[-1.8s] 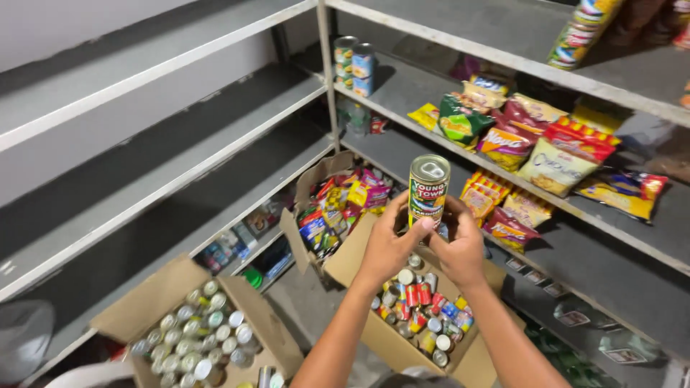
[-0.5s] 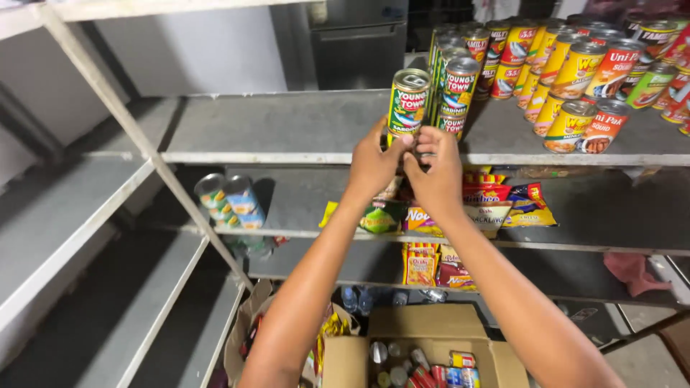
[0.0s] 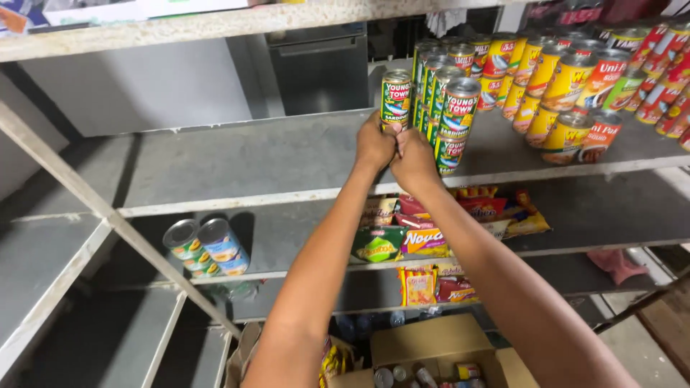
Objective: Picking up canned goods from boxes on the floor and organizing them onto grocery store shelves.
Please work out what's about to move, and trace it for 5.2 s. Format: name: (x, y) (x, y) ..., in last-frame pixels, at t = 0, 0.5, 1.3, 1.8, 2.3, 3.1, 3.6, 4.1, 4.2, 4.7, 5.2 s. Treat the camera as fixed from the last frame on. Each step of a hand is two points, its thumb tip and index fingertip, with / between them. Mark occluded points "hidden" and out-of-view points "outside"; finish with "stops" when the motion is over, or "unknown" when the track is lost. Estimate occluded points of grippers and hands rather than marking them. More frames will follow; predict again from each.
stacked pair of green Young's Town sardine cans: (395, 116) (384, 97) (386, 87) (382, 83) (380, 83) (381, 80) (395, 95) stops
left hand: (397, 125)/(391, 114) (389, 111)/(379, 96) (386, 109)/(372, 106) (381, 105)/(371, 102) (378, 107)/(370, 100) (374, 106)/(371, 98) (377, 112)/(376, 114) (386, 142)/(381, 141) (395, 152)/(386, 148) (484, 293)/(472, 277) outside
right hand: (396, 150)/(398, 144) (374, 139)/(388, 118) (375, 131)/(383, 120) (369, 128)/(381, 113) (369, 125)/(377, 112) (371, 131)/(375, 116) (379, 138)/(379, 127) (395, 170)/(394, 153) (405, 182)/(404, 162) (486, 293)/(481, 266) outside

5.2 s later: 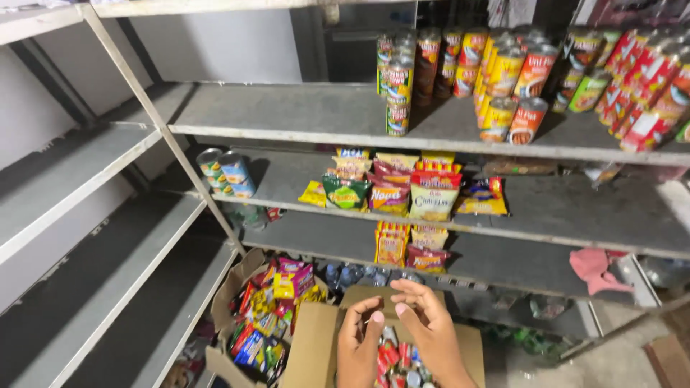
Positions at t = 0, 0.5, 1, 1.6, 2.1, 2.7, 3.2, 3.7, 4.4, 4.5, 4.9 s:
left hand: (379, 314)/(378, 301) outside outside outside outside outside outside outside outside outside outside
right hand: (400, 309)/(400, 284) outside outside outside outside outside outside outside outside outside outside

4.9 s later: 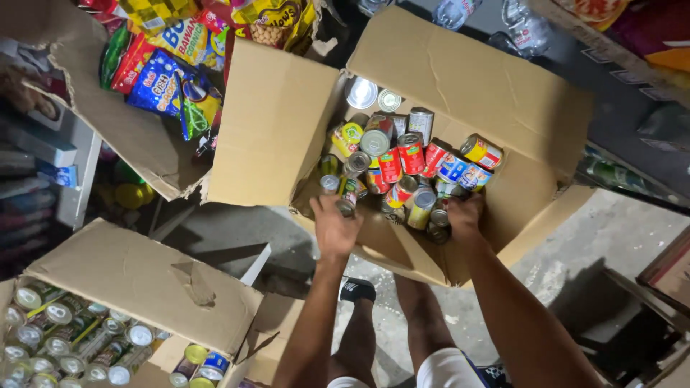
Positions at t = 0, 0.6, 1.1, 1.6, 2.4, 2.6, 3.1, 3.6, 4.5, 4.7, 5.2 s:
green Young's Town sardine can: (347, 196) (360, 193) (366, 212) (356, 250) outside outside outside hidden hidden hidden hidden
green Young's Town sardine can: hidden (452, 184) (454, 195) (405, 291) outside outside outside hidden hidden hidden hidden
left hand: (358, 215)/(337, 197) (365, 211)/(345, 195) (363, 223)/(349, 201) (330, 237)/(330, 215) outside/(322, 351) outside unknown
right hand: (450, 196)/(461, 189) (447, 186)/(454, 186) (469, 207)/(485, 192) (411, 276)/(398, 253) outside outside outside unknown

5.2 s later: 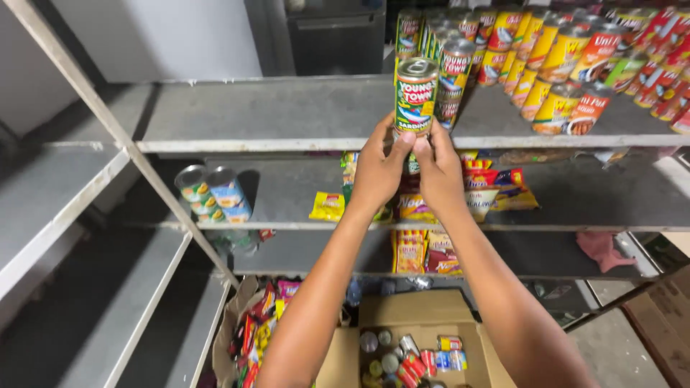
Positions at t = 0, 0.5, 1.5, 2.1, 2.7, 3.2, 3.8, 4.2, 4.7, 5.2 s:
green Young's Town sardine can: (415, 97) (392, 47) (393, 53) (396, 42) (399, 42) (398, 40) (397, 41) (405, 43) stops
green Young's Town sardine can: (412, 153) (391, 91) (394, 89) (396, 78) (398, 77) (397, 77) (397, 78) (400, 83) stops
left hand: (412, 134)/(400, 111) (395, 86)/(389, 69) (399, 87)/(396, 77) (394, 83)/(389, 81) (390, 83)/(392, 73) (390, 84)/(392, 71) (389, 84)/(392, 71) (390, 95)/(393, 91) (402, 209)/(391, 188) (385, 371)/(364, 343)
right hand: (417, 140)/(421, 115) (399, 118)/(410, 97) (381, 111)/(388, 103) (386, 112)/(396, 95) (385, 113)/(388, 96) (384, 113)/(389, 99) (385, 114)/(391, 102) (393, 123)/(393, 110) (408, 218)/(402, 188) (417, 340)/(405, 302)

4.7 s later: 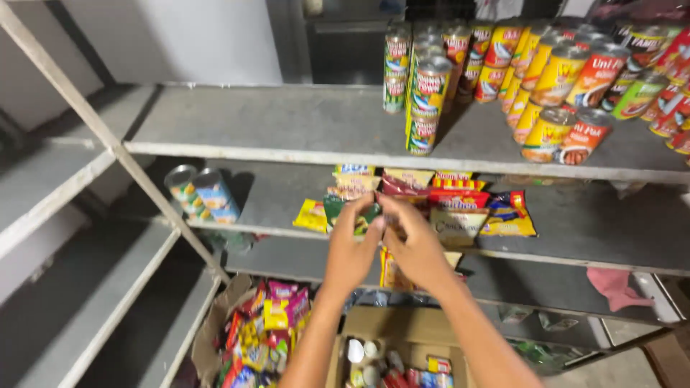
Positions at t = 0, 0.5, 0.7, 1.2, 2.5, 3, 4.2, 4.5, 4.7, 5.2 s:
left hand: (381, 220)/(372, 197) (342, 383)/(328, 352) outside outside outside outside outside outside outside outside
right hand: (387, 229)/(384, 199) (379, 356)/(374, 315) outside/(366, 383) outside outside outside outside outside outside outside

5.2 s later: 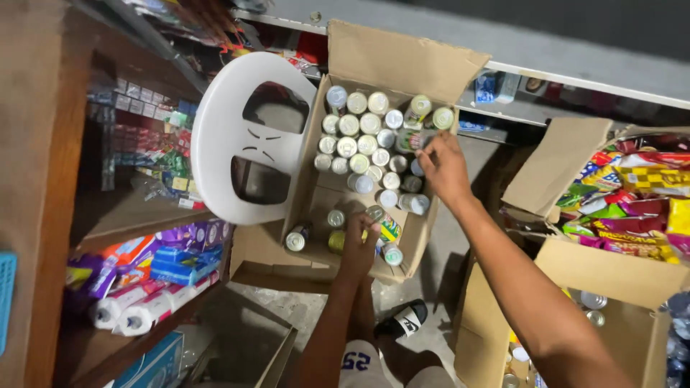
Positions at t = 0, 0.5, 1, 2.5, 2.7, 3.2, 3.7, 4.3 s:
green Young's Town sardine can: (384, 224) (420, 263) (498, 328) outside outside outside outside hidden
green Young's Town sardine can: (416, 141) (444, 231) (531, 295) outside outside hidden hidden hidden
left hand: (377, 227)/(372, 225) (430, 258)/(417, 229) (527, 331)/(507, 292) outside outside outside unknown
right hand: (420, 152)/(429, 151) (456, 207)/(466, 207) (523, 273)/(555, 269) outside outside unknown

